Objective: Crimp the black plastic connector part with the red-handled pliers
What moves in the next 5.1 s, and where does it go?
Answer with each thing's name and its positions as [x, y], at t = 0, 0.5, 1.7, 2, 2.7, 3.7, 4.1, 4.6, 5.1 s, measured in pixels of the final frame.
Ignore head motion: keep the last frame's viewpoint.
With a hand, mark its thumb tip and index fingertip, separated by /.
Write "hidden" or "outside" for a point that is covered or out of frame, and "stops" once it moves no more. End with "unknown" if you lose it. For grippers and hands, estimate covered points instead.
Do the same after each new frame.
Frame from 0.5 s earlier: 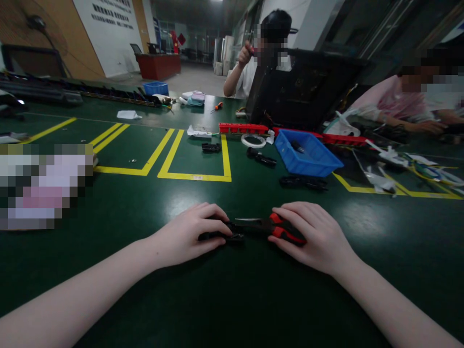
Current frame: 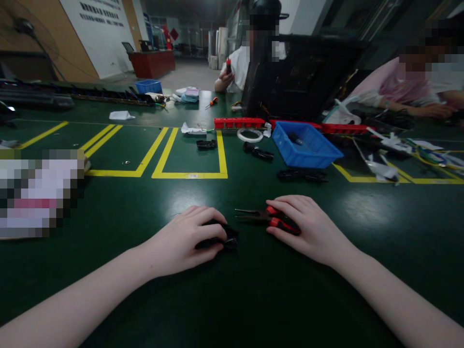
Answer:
black plastic connector part: [218, 237] [222, 235] [215, 227] [215, 223] [211, 228] [212, 224] [212, 225] [214, 225] [216, 234]
left hand: [216, 244]/[225, 243] [221, 246]/[227, 243] [211, 237]/[223, 233] [211, 239]/[225, 231] [214, 234]/[224, 228] [212, 230]/[225, 225] [212, 233]/[227, 221] [209, 236]/[224, 228] [210, 240]/[222, 234]
right hand: [270, 228]/[268, 204] [247, 249]/[233, 238] [236, 225]/[228, 230] [226, 229]/[223, 233] [228, 224]/[222, 230] [223, 229]/[220, 234] [224, 231]/[220, 213] [336, 175]/[389, 140] [394, 191]/[410, 194]

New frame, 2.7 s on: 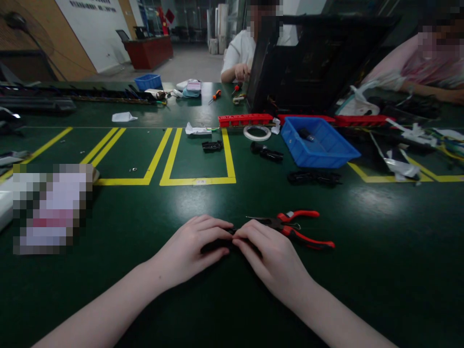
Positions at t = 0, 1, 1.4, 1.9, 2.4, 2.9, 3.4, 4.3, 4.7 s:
black plastic connector part: [223, 242] [223, 238] [224, 240] [225, 239] [228, 249] [228, 251] [228, 249] [231, 239] [232, 234]
left hand: [225, 248]/[235, 241] [223, 243]/[237, 238] [224, 247]/[238, 235] [221, 249]/[235, 242] [222, 255]/[234, 248] [225, 254]/[230, 251] [225, 252]/[229, 251] [227, 245]/[232, 241] [229, 237]/[232, 236]
right hand: [240, 239]/[234, 244] [234, 244]/[231, 247] [236, 247]/[231, 229] [357, 190]/[425, 154] [419, 197]/[436, 199] [361, 184]/[388, 189] [342, 185]/[373, 184] [279, 244]/[273, 224] [128, 329]/[123, 310]

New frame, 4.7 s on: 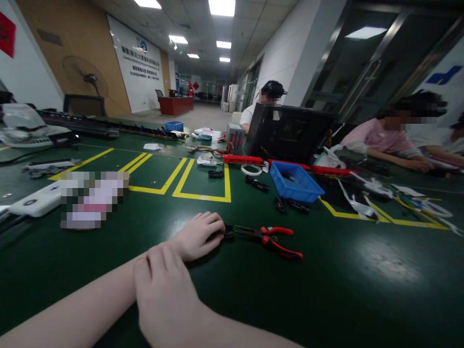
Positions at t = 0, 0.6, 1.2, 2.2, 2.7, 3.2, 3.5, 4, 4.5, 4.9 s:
red-handled pliers: [262, 235] [262, 235] [263, 234] [261, 242] [258, 247] [259, 248] stops
left hand: [221, 236]/[223, 236] [219, 236]/[222, 235] [221, 240]/[224, 238] [222, 245]/[229, 240] [220, 246]/[229, 242] [220, 247]/[230, 242] [219, 248]/[227, 238] [220, 248]/[227, 243] [224, 247]/[229, 245] [224, 249]/[231, 243]
right hand: [143, 279]/[141, 266] [206, 250]/[204, 245] [272, 244]/[272, 222] [273, 251]/[272, 227] [270, 255]/[269, 231] [270, 257]/[270, 234] [271, 257]/[271, 235] [270, 259]/[268, 236] [274, 257]/[273, 236] [274, 259]/[273, 238]

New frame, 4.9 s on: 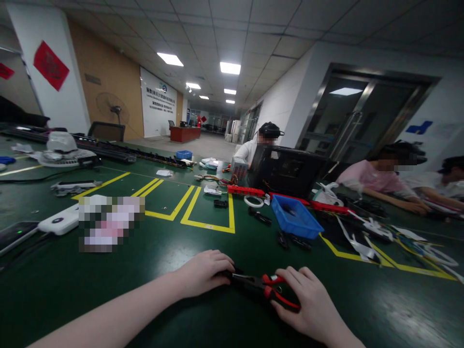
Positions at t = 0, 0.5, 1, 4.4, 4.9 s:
red-handled pliers: [265, 285] [263, 285] [265, 285] [275, 279] [269, 278]
right hand: [276, 297]/[274, 274] [276, 297]/[274, 273] [277, 296]/[275, 273] [281, 292]/[284, 263] [278, 290]/[281, 268]

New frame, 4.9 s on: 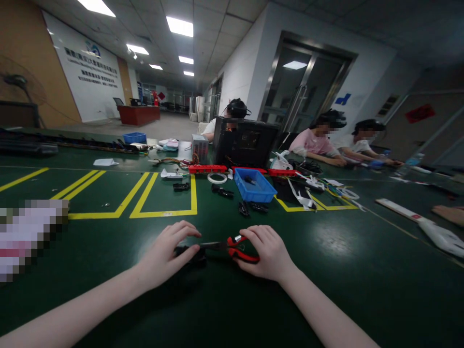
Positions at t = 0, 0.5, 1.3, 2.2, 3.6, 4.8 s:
left hand: [196, 244]/[201, 239] [196, 265]/[196, 256] [193, 260]/[197, 254] stops

